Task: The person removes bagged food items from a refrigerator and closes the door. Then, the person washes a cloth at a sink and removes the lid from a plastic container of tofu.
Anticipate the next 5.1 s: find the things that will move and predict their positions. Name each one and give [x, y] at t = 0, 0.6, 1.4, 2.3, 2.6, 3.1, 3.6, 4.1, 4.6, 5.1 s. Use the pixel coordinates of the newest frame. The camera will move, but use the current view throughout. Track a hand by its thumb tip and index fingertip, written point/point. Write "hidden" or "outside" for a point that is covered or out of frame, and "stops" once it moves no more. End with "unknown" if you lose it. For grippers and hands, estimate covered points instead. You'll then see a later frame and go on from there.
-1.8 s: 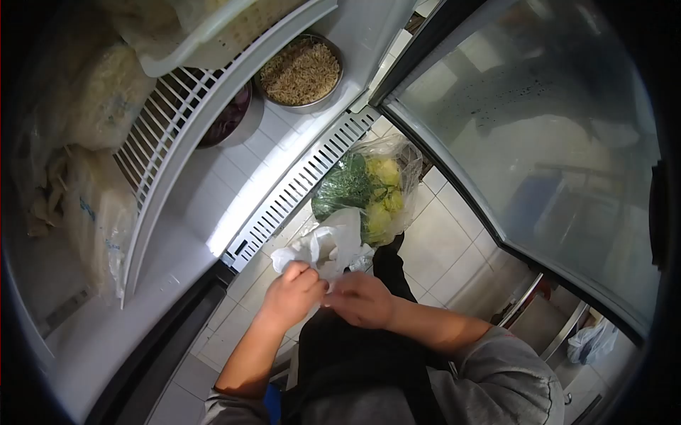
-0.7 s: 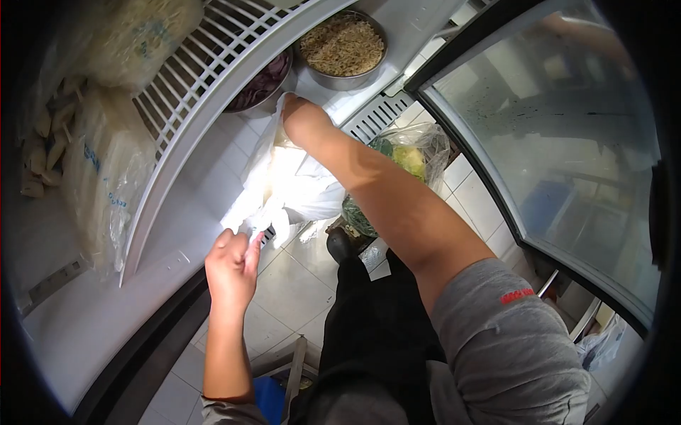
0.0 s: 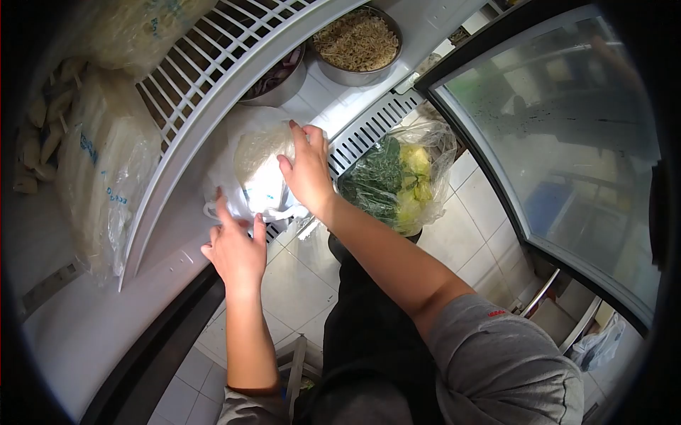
white plastic carrier bag: [253, 175] [257, 172] [238, 171] [222, 188] [266, 180] stops
pack of pale sheets with blue print: [263, 168] [277, 167] [298, 176] [290, 171] [312, 195] [389, 249] [396, 258] [406, 302] [383, 319] [358, 249]
left hand: [250, 222]/[234, 207] [260, 192]/[243, 152] [280, 225]/[287, 179] [271, 173]/[260, 147] [252, 248]/[264, 239] [330, 277]/[345, 241] [365, 287]/[358, 258] [358, 313]/[364, 285] [358, 309]/[362, 293] [310, 274]/[317, 249]
right hand: [281, 158]/[299, 121] [289, 171]/[284, 152] [286, 174]/[282, 155] [304, 174]/[296, 170] [329, 213]/[325, 206] [412, 282]/[403, 261] [445, 247]/[422, 247] [400, 275]/[371, 269] [384, 294]/[368, 306] [467, 286]/[366, 248]

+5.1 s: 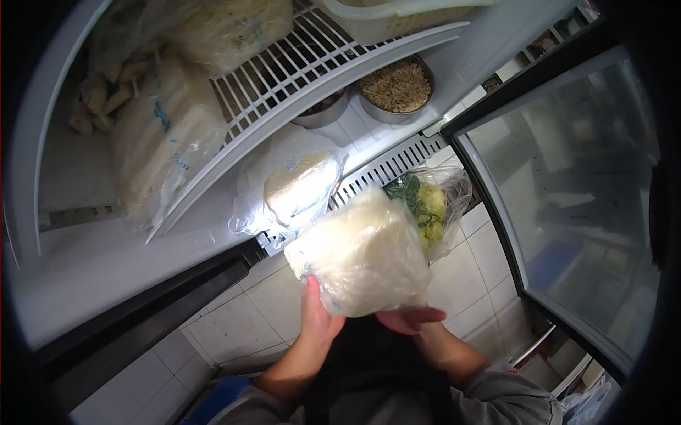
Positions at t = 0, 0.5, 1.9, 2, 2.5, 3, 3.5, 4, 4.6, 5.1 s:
white plastic carrier bag: [287, 186] [287, 186] [287, 186] [287, 186] [287, 186] [287, 186] [287, 186] [283, 198] [363, 227] [433, 199]
pack of pale sheets with blue print: [362, 257] [425, 243] [235, 148] [187, 149] [183, 114] [180, 124] [193, 147] [193, 147] hidden hidden
pack of pale sheets with white label: [298, 183] [298, 183] [298, 183] [298, 183] [298, 183] [298, 183] [290, 187] [290, 186] [404, 228] [501, 261]
loose clear bag of pale sheets with blue print: [165, 138] [165, 138] hidden hidden [169, 102] [166, 108] [154, 135] stops
left hand: [316, 275]/[327, 256] [242, 319]/[218, 259] [126, 106]/[112, 89] [121, 102]/[110, 88] [153, 134]/[138, 71] [165, 139]/[161, 69] [198, 170]/[162, 122] [274, 161]/[254, 153] [354, 177]/[352, 180] [456, 231]/[450, 211]
right hand: [448, 306]/[369, 261] [459, 271]/[429, 241] [219, 178]/[217, 156] [174, 166]/[177, 151] [159, 134]/[130, 133] [144, 199]/[155, 166] [305, 172]/[325, 147] [291, 183]/[300, 179] [425, 249]/[420, 237] [538, 266]/[530, 256]

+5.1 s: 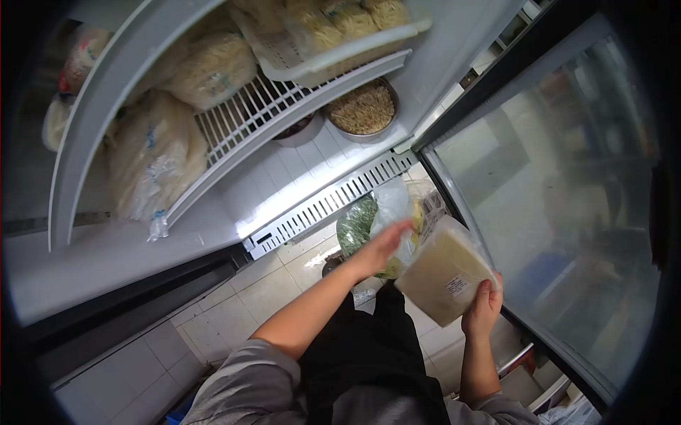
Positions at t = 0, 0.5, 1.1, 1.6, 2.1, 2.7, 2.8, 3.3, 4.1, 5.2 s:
pack of pale sheets with white label: [447, 273] [338, 282] [244, 237] [201, 200] [185, 141] [175, 162] [172, 163] [153, 161] [147, 164] [145, 157]
loose clear bag of pale sheets with blue print: [154, 159] [154, 159] [136, 174] [147, 158] [160, 140] [165, 133] [162, 142] [153, 154] [142, 143] [138, 131]
left hand: [405, 243]/[405, 224] [270, 258]/[266, 242] [183, 194]/[193, 162] [150, 145]/[147, 116] [157, 162]/[131, 121] [170, 161]/[134, 123] [160, 165]/[127, 144] [172, 180]/[129, 140] [145, 146]/[142, 119] [141, 149]/[151, 127]
right hand: [486, 280]/[480, 270] [359, 303]/[350, 272] [268, 246]/[265, 212] [210, 212]/[218, 177] [167, 157]/[164, 148] [156, 186]/[138, 182] [150, 199]/[162, 183] [160, 111]/[169, 93] [181, 116]/[180, 112] [209, 136]/[205, 133]

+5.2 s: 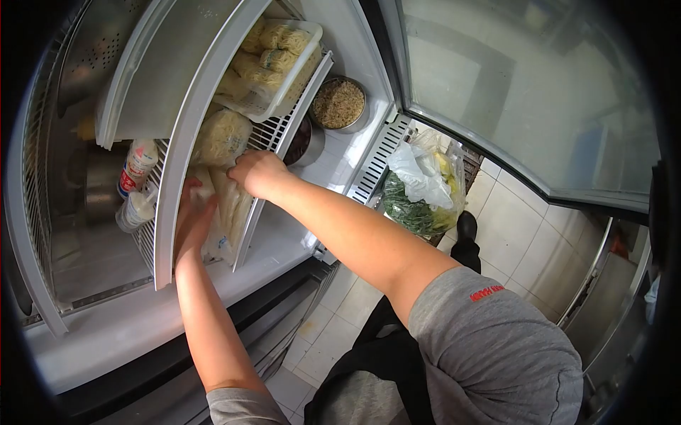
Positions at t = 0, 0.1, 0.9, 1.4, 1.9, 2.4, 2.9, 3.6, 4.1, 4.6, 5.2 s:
pack of pale sheets with blue print: [232, 212] [233, 212] [231, 219] [235, 211] [229, 206] [221, 213] [222, 210] [275, 206] [366, 270] [410, 283] [424, 275]
pack of pale sheets with white label: [208, 202] [206, 201] [211, 221] [206, 212] [202, 204] [198, 197] hidden hidden hidden hidden hidden
loose clear bag of pale sheets with blue print: [196, 191] [197, 188] [196, 189] [207, 193] [208, 197] [195, 202] [197, 201] [216, 213] stops
clear plastic wrapper bag: hidden hidden hidden hidden hidden hidden hidden [252, 204] [355, 259] [409, 286] [423, 274]
left hand: [203, 200]/[203, 185] [205, 202]/[205, 190] [206, 207]/[208, 194] [219, 216]/[224, 196] [225, 216]/[186, 202] [189, 211]/[190, 209] [217, 214]/[200, 201] [294, 215]/[274, 189] [344, 265]/[351, 267] [394, 305]/[390, 308] [399, 281]/[388, 289]
right hand: [243, 177]/[240, 177] [242, 177]/[240, 177] [243, 205]/[237, 197] [252, 194]/[245, 185] [243, 206]/[238, 182] [224, 198]/[218, 184] [215, 198]/[214, 195] [309, 167]/[304, 176] [378, 284]/[374, 262] [441, 302]/[447, 295] [438, 270]/[429, 259]

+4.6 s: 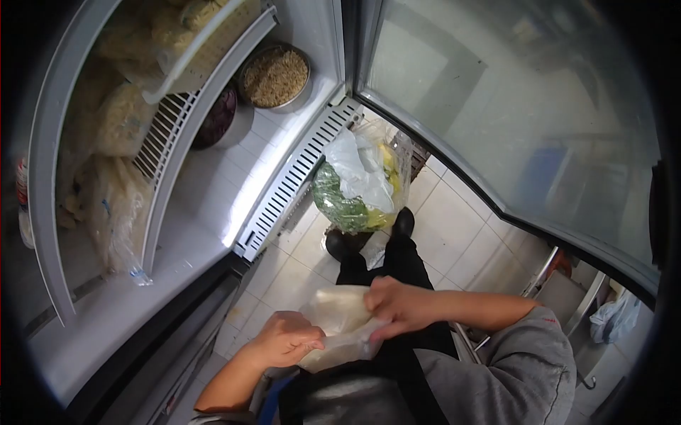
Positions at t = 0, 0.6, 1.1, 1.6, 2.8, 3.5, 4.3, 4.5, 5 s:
pack of pale sheets with blue print: [340, 324] [358, 304] [361, 307] [380, 289] [258, 275] [196, 250] [116, 204] [110, 201] [127, 214]
loose clear bag of pale sheets with blue print: [115, 212] [115, 212] [115, 212] [115, 212] [115, 212] [132, 208] [114, 199] [120, 193] [113, 201]
clear plastic wrapper bag: [340, 335] [360, 312] [372, 301] [390, 281] [362, 188] [393, 184] stops
left hand: [322, 344]/[316, 345] [327, 306]/[314, 314] [345, 303]/[343, 288] [384, 344]/[382, 322] [213, 278]/[227, 257] [99, 211]/[76, 197] [101, 218]/[88, 206] [107, 211]/[80, 191] [83, 205]/[76, 204]
right hand: [377, 340]/[384, 328] [374, 293]/[363, 275] [387, 287]/[370, 271] [410, 262]/[390, 266] [351, 214]/[341, 177] [218, 249]/[216, 219] [113, 239]/[118, 232] [136, 234]/[128, 224] [127, 188]/[108, 183]

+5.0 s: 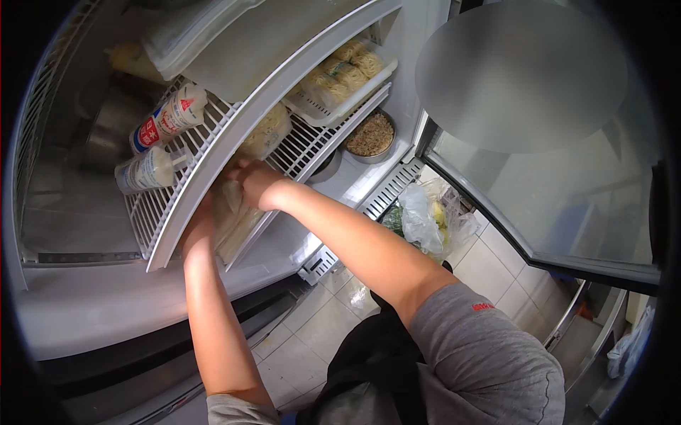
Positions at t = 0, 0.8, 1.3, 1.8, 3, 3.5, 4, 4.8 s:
white plastic carrier bag: [419, 218] [419, 218] [419, 218] [419, 218] [429, 229] [449, 289] [381, 338] [350, 405]
pack of pale sheets with blue print: [234, 207] [240, 209] [245, 216] hidden hidden hidden [234, 198] hidden
loose clear bag of pale sheets with blue print: [213, 194] [220, 189] [228, 186] [224, 191] hidden hidden [219, 212] [219, 212]
clear plastic wrapper bag: [458, 225] [458, 225] [458, 225] [458, 225] [468, 236] [447, 270] [381, 338] [353, 398]
left hand: [208, 180]/[189, 179] [221, 198]/[191, 189] [239, 196]/[218, 160] [256, 195]/[252, 173] [429, 248]/[430, 234] [450, 300]/[452, 274] [379, 344]/[376, 334] [346, 399]/[348, 389]
right hand: [245, 185]/[225, 175] [253, 200]/[250, 177] [256, 192]/[250, 174] [279, 177]/[274, 164] [459, 247]/[457, 245] [459, 280]/[449, 283] [590, 294]/[585, 290] [555, 395]/[555, 379]

